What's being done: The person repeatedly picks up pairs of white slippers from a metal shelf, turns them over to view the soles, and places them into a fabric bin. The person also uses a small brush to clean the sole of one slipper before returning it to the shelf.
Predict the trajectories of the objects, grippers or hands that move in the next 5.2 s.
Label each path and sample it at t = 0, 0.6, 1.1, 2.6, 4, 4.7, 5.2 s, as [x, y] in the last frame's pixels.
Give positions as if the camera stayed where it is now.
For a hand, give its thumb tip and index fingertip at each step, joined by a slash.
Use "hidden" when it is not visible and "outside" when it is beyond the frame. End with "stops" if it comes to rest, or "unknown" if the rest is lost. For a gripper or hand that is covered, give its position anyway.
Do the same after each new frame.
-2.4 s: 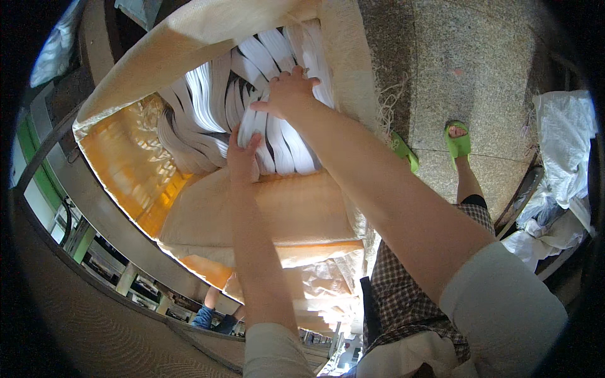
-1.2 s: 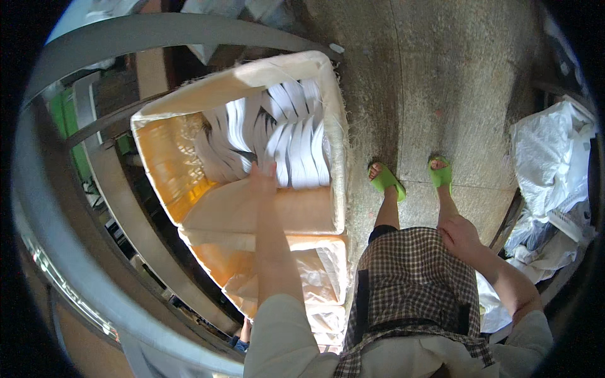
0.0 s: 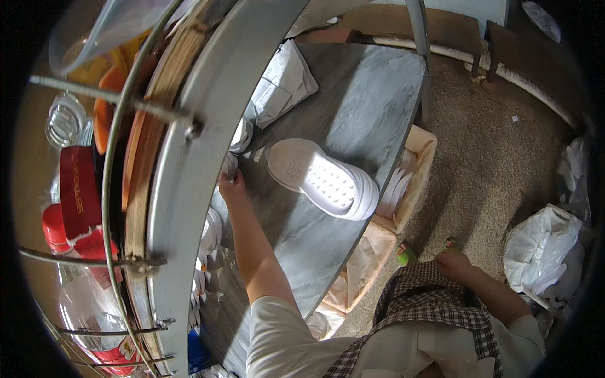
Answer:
stack of four white shoe soles: [229, 166] [320, 304] [394, 331] [432, 314] [429, 322] [414, 313] [444, 329]
left hand: [227, 169]/[226, 168] [372, 356]/[355, 336] [374, 343]/[356, 321] [404, 312]/[414, 299] [398, 330]/[397, 307] [382, 330]/[384, 303] [409, 329]/[402, 300]
right hand: [438, 266]/[440, 264] [361, 281]/[341, 283] [440, 309]/[409, 305] [469, 290]/[440, 311] [473, 327]/[453, 287] [473, 332]/[466, 276] [479, 308]/[482, 303]

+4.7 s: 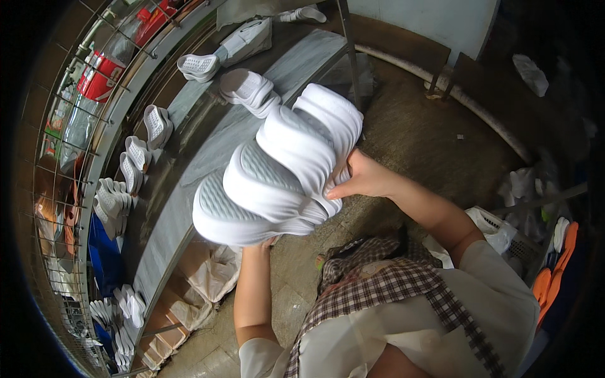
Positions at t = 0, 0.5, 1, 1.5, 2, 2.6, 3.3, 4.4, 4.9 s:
stack of four white shoe soles: [279, 170] [307, 198] [300, 202] [296, 202] [300, 206] [329, 187] [344, 185] [395, 210] [331, 170]
left hand: [255, 193]/[264, 179] [277, 196]/[279, 181] [283, 194]/[289, 179] [262, 204]/[276, 181] [249, 214]/[267, 188] [251, 205]/[277, 175] [275, 123]/[250, 105] [345, 192]/[348, 189] [279, 185]/[278, 179]
right hand: [330, 196]/[322, 142] [332, 166]/[316, 129] [343, 194]/[325, 162] [346, 191]/[317, 181] [345, 191]/[320, 180] [361, 186]/[336, 189] [363, 172]/[347, 174] [375, 200]/[366, 214] [387, 170]/[388, 172]

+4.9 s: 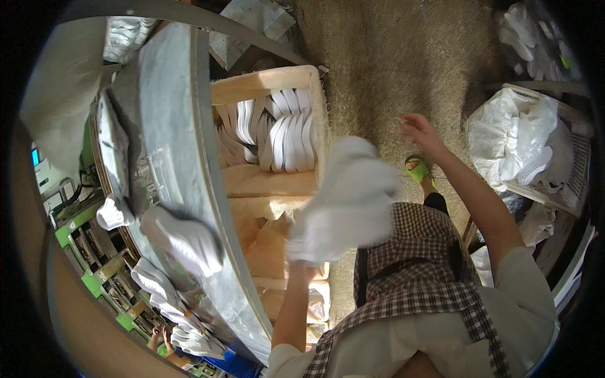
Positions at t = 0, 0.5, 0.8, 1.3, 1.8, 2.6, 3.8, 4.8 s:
stack of four white shoe soles: [342, 203] [266, 115] [269, 114] [275, 115] [312, 268] stops
pair of white soles with pale green tread: [114, 213] [114, 213] [114, 213] [114, 213] [114, 213] [116, 210] [446, 235] [457, 264]
left hand: [300, 251]/[292, 236] [260, 145]/[240, 139] [263, 145]/[243, 133] [256, 127]/[243, 126] [383, 200]/[379, 178] [128, 210]/[132, 207] [423, 234]/[420, 200] [429, 261]/[416, 214]
right hand: [403, 131]/[402, 125] [436, 186]/[437, 187] [419, 184]/[419, 184] [415, 189]/[416, 189] [428, 180]/[430, 177] [417, 184]/[420, 179] [511, 210]/[436, 221] [526, 278]/[474, 266]

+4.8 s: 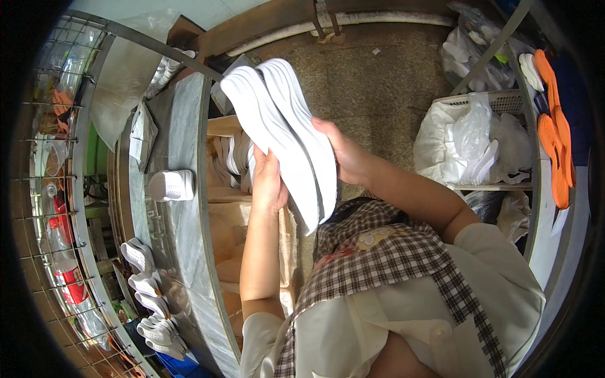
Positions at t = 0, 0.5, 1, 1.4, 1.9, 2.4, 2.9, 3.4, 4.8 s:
pair of white soles with pale green tread: [288, 142] [270, 129] [278, 122] [277, 129] [282, 143] [275, 144] [265, 135] [258, 136] [160, 187]
left hand: [275, 144]/[273, 131] [272, 148]/[258, 126] [280, 148]/[266, 125] [269, 145]/[267, 132] [275, 148]/[271, 138] [281, 152]/[272, 138] [227, 163]/[240, 150] [245, 153]/[264, 131] [154, 190]/[159, 190]
right hand: [311, 120]/[282, 127] [297, 145]/[286, 112] [313, 174]/[304, 119] [315, 149]/[301, 102] [326, 156]/[310, 127] [333, 178]/[316, 134] [358, 93]/[325, 96] [327, 128]/[302, 115] [326, 170]/[323, 167]

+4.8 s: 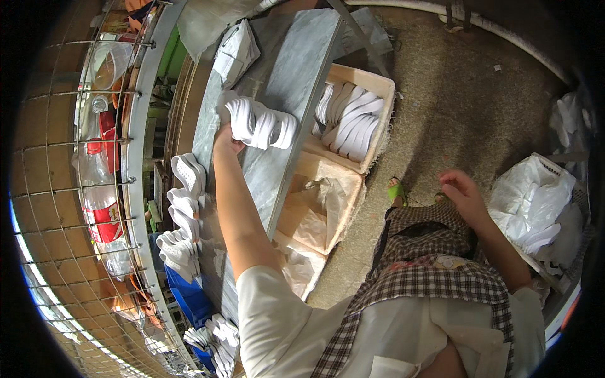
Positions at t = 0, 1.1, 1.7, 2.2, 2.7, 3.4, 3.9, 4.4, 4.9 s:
pair of white soles with pale blue tread: [188, 173] [190, 179] [297, 290] [328, 301] [323, 300] [293, 312] [294, 304] [293, 300] [288, 297]
left hand: [235, 116]/[240, 118] [202, 193]/[203, 187] [305, 309]/[300, 273] [317, 284]/[329, 277] [310, 289]/[323, 282] [286, 300]/[284, 278] [289, 307]/[279, 275] [288, 309]/[271, 285] [289, 300]/[305, 294]
right hand: [444, 187]/[441, 182] [319, 235]/[320, 228] [331, 271]/[309, 266] [354, 279]/[335, 273] [350, 280]/[330, 277] [314, 333]/[304, 299] [319, 330]/[309, 296] [327, 319]/[313, 296] [324, 323]/[318, 301]

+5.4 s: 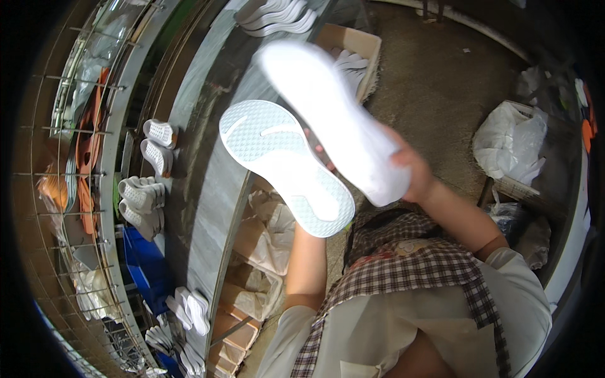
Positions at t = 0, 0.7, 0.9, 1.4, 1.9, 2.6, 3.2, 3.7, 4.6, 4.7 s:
pair of white soles with pale blue tread: [312, 146] [320, 141] [309, 151] [297, 165] [299, 160] [269, 57] [270, 43] [270, 43] hidden hidden
pair of white soles with orange tips: [161, 133] [161, 133] [161, 133] [161, 133] [161, 133] [161, 133] [161, 133] [163, 133] [305, 256] [308, 257]
left hand: [285, 161]/[300, 137] [275, 163]/[292, 130] [296, 157]/[316, 134] [299, 164]/[319, 146] [298, 163]/[320, 153] [254, 61]/[264, 61] [194, 124]/[195, 125] [170, 140]/[175, 135] [293, 241]/[301, 228] [295, 242]/[303, 230]
right hand: [396, 161]/[364, 134] [425, 136]/[389, 125] [383, 189]/[364, 138] [365, 186]/[330, 158] [350, 173]/[328, 141] [405, 145]/[395, 141] [380, 176]/[375, 178] [332, 203]/[331, 202] [329, 238]/[301, 242] [330, 239]/[303, 243]

